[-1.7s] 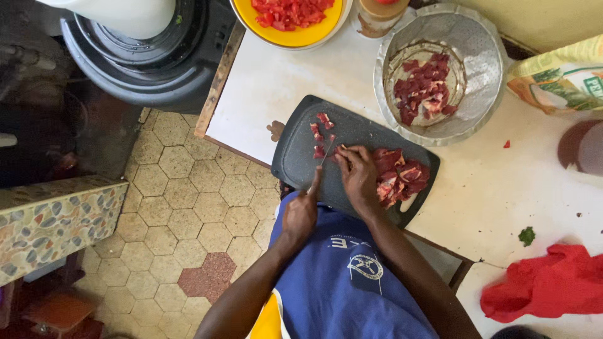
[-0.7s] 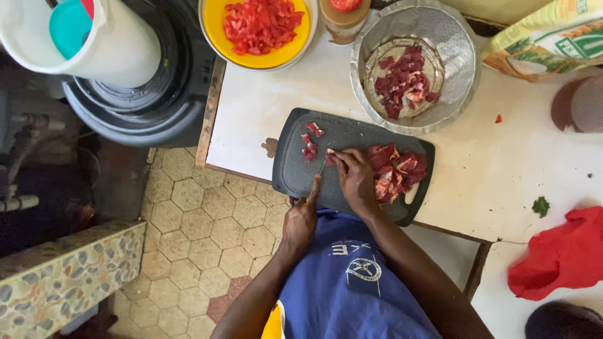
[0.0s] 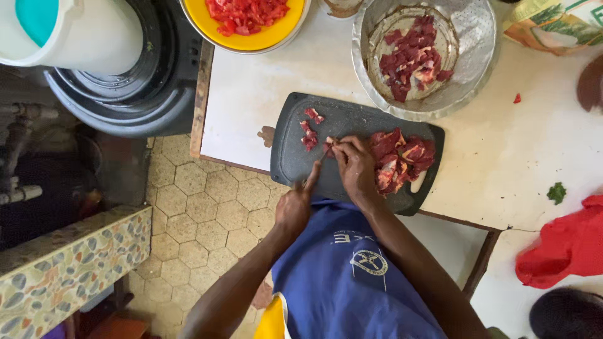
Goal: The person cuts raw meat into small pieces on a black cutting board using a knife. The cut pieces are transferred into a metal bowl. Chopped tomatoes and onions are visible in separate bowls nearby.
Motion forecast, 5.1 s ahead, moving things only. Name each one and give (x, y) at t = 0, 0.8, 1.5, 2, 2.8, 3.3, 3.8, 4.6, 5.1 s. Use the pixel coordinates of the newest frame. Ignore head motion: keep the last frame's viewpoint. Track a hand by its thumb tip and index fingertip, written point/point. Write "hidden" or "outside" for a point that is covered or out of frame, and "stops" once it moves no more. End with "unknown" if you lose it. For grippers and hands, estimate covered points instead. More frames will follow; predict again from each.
small kitchen knife: (321, 158) (309, 153) (320, 160) (328, 150) (308, 154) (318, 157) (324, 153) (309, 168) (308, 151)
left hand: (300, 199)/(320, 163) (299, 191)/(309, 160) (309, 199)/(318, 169) (318, 187)/(325, 158) (302, 191)/(306, 161) (305, 195)/(316, 166) (307, 186)/(323, 159) (290, 203)/(308, 172) (293, 187)/(304, 158)
right hand: (332, 148)/(333, 148) (336, 146)/(332, 142) (333, 151)/(334, 145) (335, 151)/(334, 145) (334, 147)/(328, 135) (331, 151)/(332, 144) (334, 150)/(333, 148) (336, 148)/(337, 150) (336, 144)/(338, 130)

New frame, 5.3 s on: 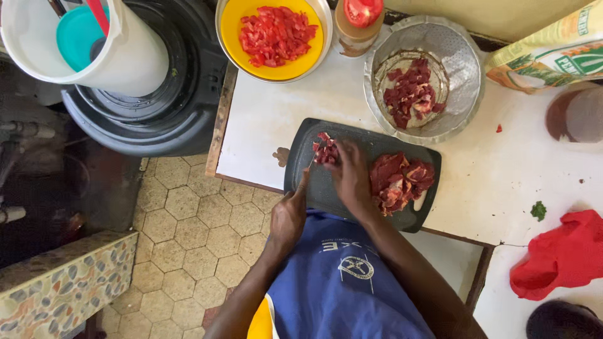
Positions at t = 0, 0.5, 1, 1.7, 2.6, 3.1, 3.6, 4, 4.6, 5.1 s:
small kitchen knife: (309, 166) (294, 165) (292, 152) (300, 162) (313, 181) (310, 180) (314, 176) (303, 177) (309, 186) (320, 182)
handful of diced raw meat: (326, 151) (313, 158) (423, 82) hidden hidden hidden hidden hidden hidden hidden
strip of raw meat with fatty tip: hidden (355, 178) (355, 178) (344, 175) (320, 169) (319, 170) (320, 170) (326, 170) stops
left hand: (302, 198)/(308, 172) (292, 197)/(293, 173) (292, 190)/(288, 163) (299, 197)/(298, 172) (301, 215)/(311, 187) (302, 220)/(308, 188) (300, 212)/(314, 180) (296, 209)/(302, 182) (311, 207)/(306, 214) (322, 205)/(319, 209)
right hand: (325, 163)/(334, 140) (307, 161)/(311, 156) (419, 82)/(417, 71) (338, 176)/(338, 166) (321, 171)/(320, 168) (320, 172)/(319, 169) (322, 171)/(323, 168) (325, 169)/(326, 166) (326, 175)/(326, 170) (327, 175)/(327, 172)

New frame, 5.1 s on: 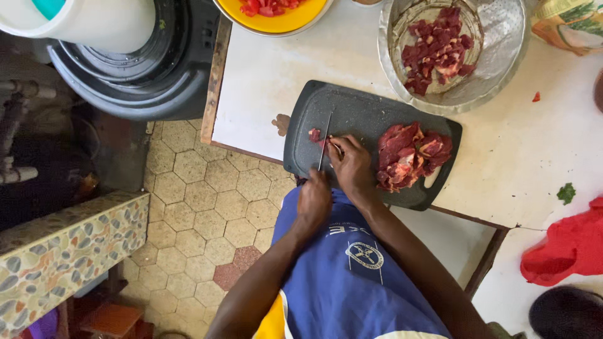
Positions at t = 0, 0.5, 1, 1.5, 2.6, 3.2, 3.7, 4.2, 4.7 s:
small kitchen knife: (323, 152) (313, 159) (312, 170) (302, 162) (317, 146) (312, 162) (315, 151) (320, 148) (312, 166)
strip of raw meat with fatty tip: (327, 144) (331, 151) (334, 151) (336, 154) (327, 134) stops
left hand: (325, 176)/(321, 180) (312, 177)/(303, 180) (307, 189)/(299, 186) (301, 184)/(295, 190) (315, 169)/(307, 170) (306, 187)/(299, 177) (313, 174)/(307, 179) (318, 165)/(311, 168) (309, 190)/(299, 187)
right hand: (329, 146)/(328, 142) (336, 143)/(334, 135) (342, 145)/(343, 141) (344, 155)/(328, 141) (330, 140)/(328, 137) (328, 139)/(328, 138) (332, 144)/(328, 137) (331, 140)/(331, 137) (330, 140)/(331, 139)

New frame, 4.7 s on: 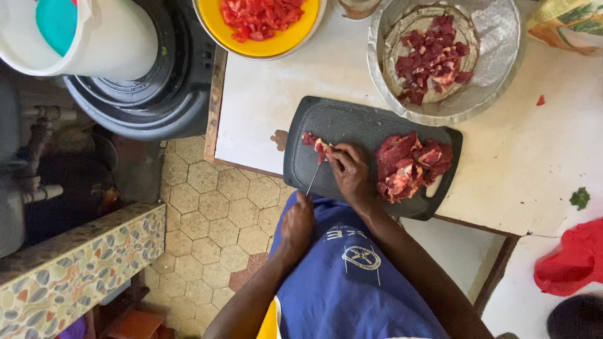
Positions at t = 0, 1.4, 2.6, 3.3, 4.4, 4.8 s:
small kitchen knife: (314, 178) (303, 161) (326, 171) (327, 177) (303, 187) (309, 181)
strip of raw meat with fatty tip: (324, 149) (333, 156) (334, 160) (333, 161) (320, 149) (320, 149)
left hand: (311, 202)/(302, 199) (301, 184)/(296, 188) (325, 192)/(318, 195) (325, 197)/(320, 201) (303, 201)/(298, 202) (305, 207)/(300, 210)
right hand: (327, 154)/(328, 154) (335, 154)/(334, 150) (339, 160)/(341, 160) (340, 160)/(342, 163) (335, 165)/(336, 162) (357, 149)/(358, 123)

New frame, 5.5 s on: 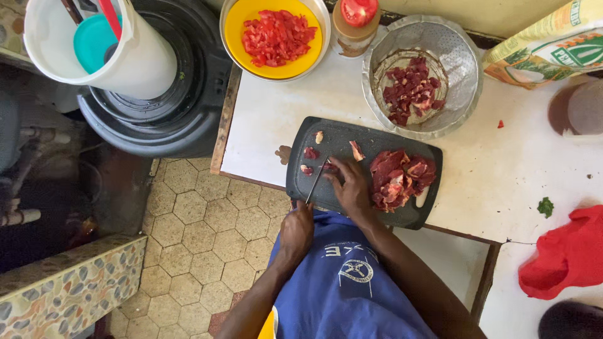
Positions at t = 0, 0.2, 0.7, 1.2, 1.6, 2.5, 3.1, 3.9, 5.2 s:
small kitchen knife: (314, 186) (311, 187) (320, 179) (308, 189) (316, 180) (311, 184) (322, 182) (312, 192) (328, 181)
thin fatty strip of raw meat: (356, 151) (356, 151) (356, 151) (356, 151) (356, 151) (352, 155) (338, 158) stops
left hand: (312, 205)/(306, 211) (307, 211)/(306, 214) (321, 196)/(311, 198) (306, 210)/(296, 210) (314, 201)/(307, 204) (312, 206)/(307, 213) (320, 200)/(313, 207) (309, 212)/(303, 215) (327, 198)/(320, 195)
right hand: (324, 174)/(330, 159) (330, 170)/(327, 167) (331, 167)/(330, 164) (333, 166)/(331, 165) (331, 165)/(331, 162) (351, 155)/(347, 146) (342, 164)/(338, 159) (343, 167)/(339, 161) (344, 165)/(343, 163)

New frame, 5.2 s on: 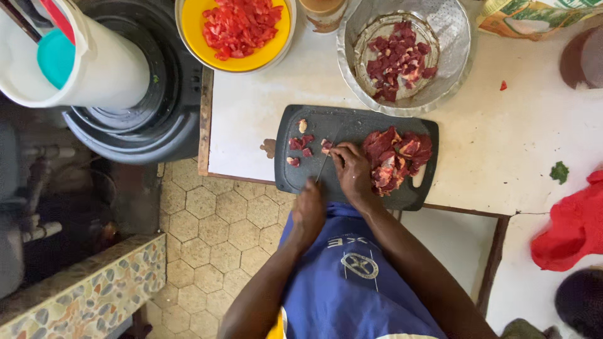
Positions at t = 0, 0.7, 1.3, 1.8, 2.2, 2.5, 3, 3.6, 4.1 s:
small kitchen knife: (320, 170) (322, 167) (306, 167) (288, 168) (281, 171) (276, 163) (296, 158) (317, 168) (312, 167)
handful of diced raw meat: (301, 144) (301, 144) (301, 144) (301, 146) (299, 154) (314, 140) (401, 51) hidden hidden
left hand: (321, 188)/(313, 186) (321, 184)/(311, 184) (307, 188)/(303, 195) (292, 189)/(293, 195) (287, 190)/(289, 192) (281, 187)/(283, 193) (303, 181)/(307, 192) (326, 193)/(329, 198) (315, 192)/(312, 193)
right hand: (331, 153)/(329, 152) (336, 157)/(334, 152) (334, 150)/(334, 146) (302, 134)/(299, 121) (288, 160)/(290, 152) (301, 134)/(304, 136) (403, 42)/(389, 36) (438, 38)/(419, 34) (413, 163)/(418, 155)

